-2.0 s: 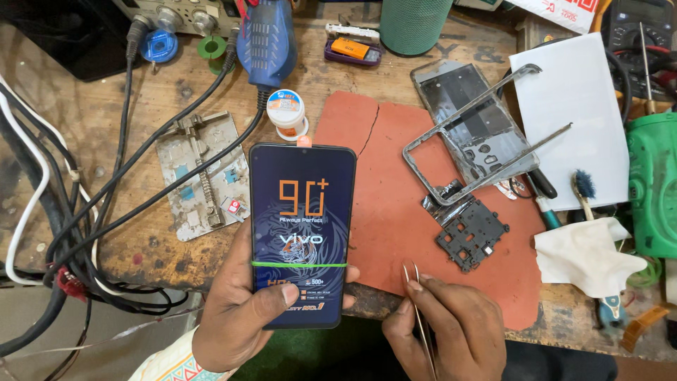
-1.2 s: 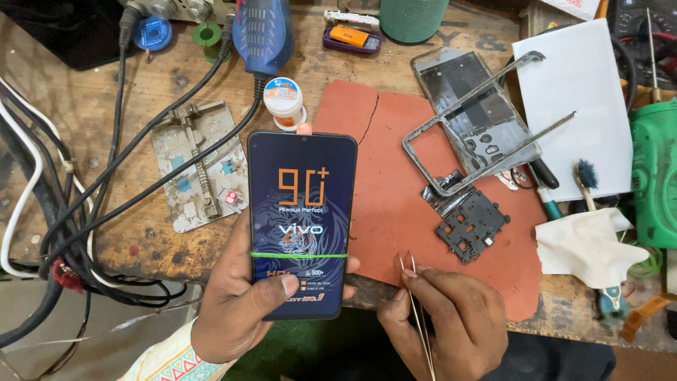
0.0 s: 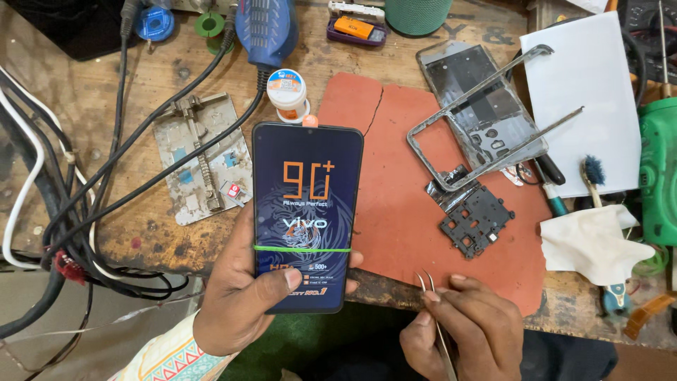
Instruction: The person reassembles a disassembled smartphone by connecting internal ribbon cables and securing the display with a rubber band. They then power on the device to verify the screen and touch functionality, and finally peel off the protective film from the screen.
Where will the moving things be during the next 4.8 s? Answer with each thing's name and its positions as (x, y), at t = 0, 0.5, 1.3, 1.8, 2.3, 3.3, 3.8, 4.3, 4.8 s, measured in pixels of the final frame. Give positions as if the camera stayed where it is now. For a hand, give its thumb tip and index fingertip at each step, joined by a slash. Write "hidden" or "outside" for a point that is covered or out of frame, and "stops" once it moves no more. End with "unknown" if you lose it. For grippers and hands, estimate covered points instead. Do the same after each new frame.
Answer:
left hand: (298, 265)/(299, 186) (302, 270)/(298, 184) (299, 268)/(299, 186) (299, 269)/(295, 182) (300, 267)/(301, 190) (299, 267)/(299, 190) (300, 274)/(303, 194) (245, 248)/(301, 187) (165, 236)/(296, 181)
right hand: (427, 305)/(428, 294) (422, 304)/(431, 290) (440, 298)/(442, 293) (430, 293)/(428, 293) (417, 291)/(431, 305) (423, 292)/(436, 301) (424, 292)/(437, 303) (424, 295)/(433, 304) (421, 295)/(431, 303)

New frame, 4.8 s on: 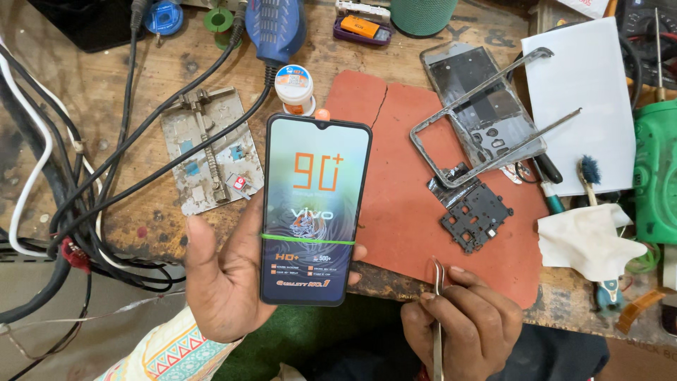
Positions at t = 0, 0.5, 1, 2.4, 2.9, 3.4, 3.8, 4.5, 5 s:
curved metal tweezers: (437, 319) (433, 316) (410, 254) (377, 223) stops
left hand: (179, 219)/(303, 173) (184, 217)/(300, 168) (188, 215)/(301, 169) (189, 218)/(294, 170) (190, 218)/(292, 174) (191, 219)/(292, 175) (188, 219)/(293, 173) (193, 216)/(294, 170) (189, 216)/(290, 167)
right hand: (420, 285)/(430, 293) (421, 284)/(433, 290) (408, 260)/(416, 257) (335, 309)/(325, 282) (301, 333)/(295, 293) (302, 333)/(296, 295) (300, 333)/(295, 291) (327, 307)/(350, 244) (313, 329)/(311, 281)

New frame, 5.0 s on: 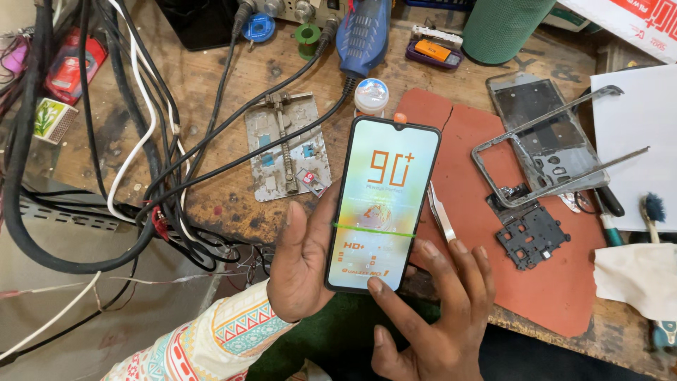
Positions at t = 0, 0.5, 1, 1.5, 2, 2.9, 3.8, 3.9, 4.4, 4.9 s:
printed clear screen protective film: (382, 206) (382, 207) (376, 207) (378, 207) (385, 206) (380, 206) (387, 208) (388, 207) (382, 208) (383, 228)
left hand: (286, 203)/(370, 171) (288, 201)/(373, 172) (283, 197)/(372, 170) (287, 199)/(373, 172) (350, 257)/(372, 172) (335, 247)/(373, 170) (354, 265)/(372, 174) (356, 264)/(373, 174) (353, 265)/(369, 172) (365, 248)/(363, 173)
right hand: (376, 323)/(376, 278) (385, 328)/(378, 293) (404, 321)/(395, 285) (375, 323)/(378, 274) (465, 224)/(455, 188) (382, 256)/(432, 202) (402, 137)/(416, 107) (404, 140)/(415, 113) (403, 144)/(415, 134) (402, 309)/(400, 295)

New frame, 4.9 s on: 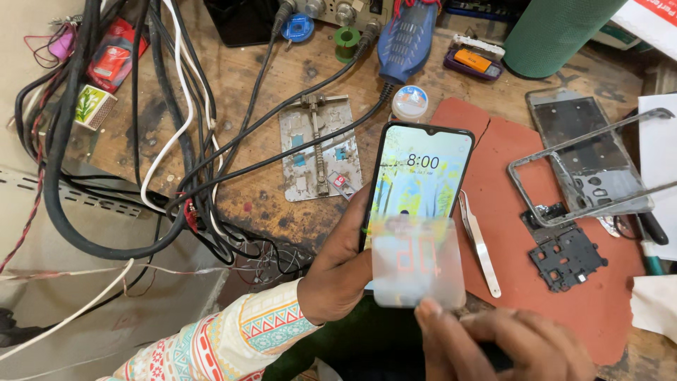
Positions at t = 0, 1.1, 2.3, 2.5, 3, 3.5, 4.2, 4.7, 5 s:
printed clear screen protective film: (414, 235) (407, 265) (406, 266) (406, 266) (405, 266) (404, 266) (413, 208) stops
left hand: (396, 253)/(397, 177) (404, 253)/(403, 174) (405, 254)/(402, 175) (404, 254)/(402, 176) (405, 253)/(402, 175) (405, 253)/(401, 175) (384, 265)/(402, 171) (363, 249)/(400, 169) (365, 245)/(404, 169)
right hand: (428, 319)/(429, 303) (415, 361)/(420, 351) (409, 366)/(414, 354) (410, 367)/(414, 352) (408, 365)/(413, 353) (407, 365)/(411, 352) (399, 342)/(410, 324) (421, 308)/(462, 253) (403, 319)/(420, 272)

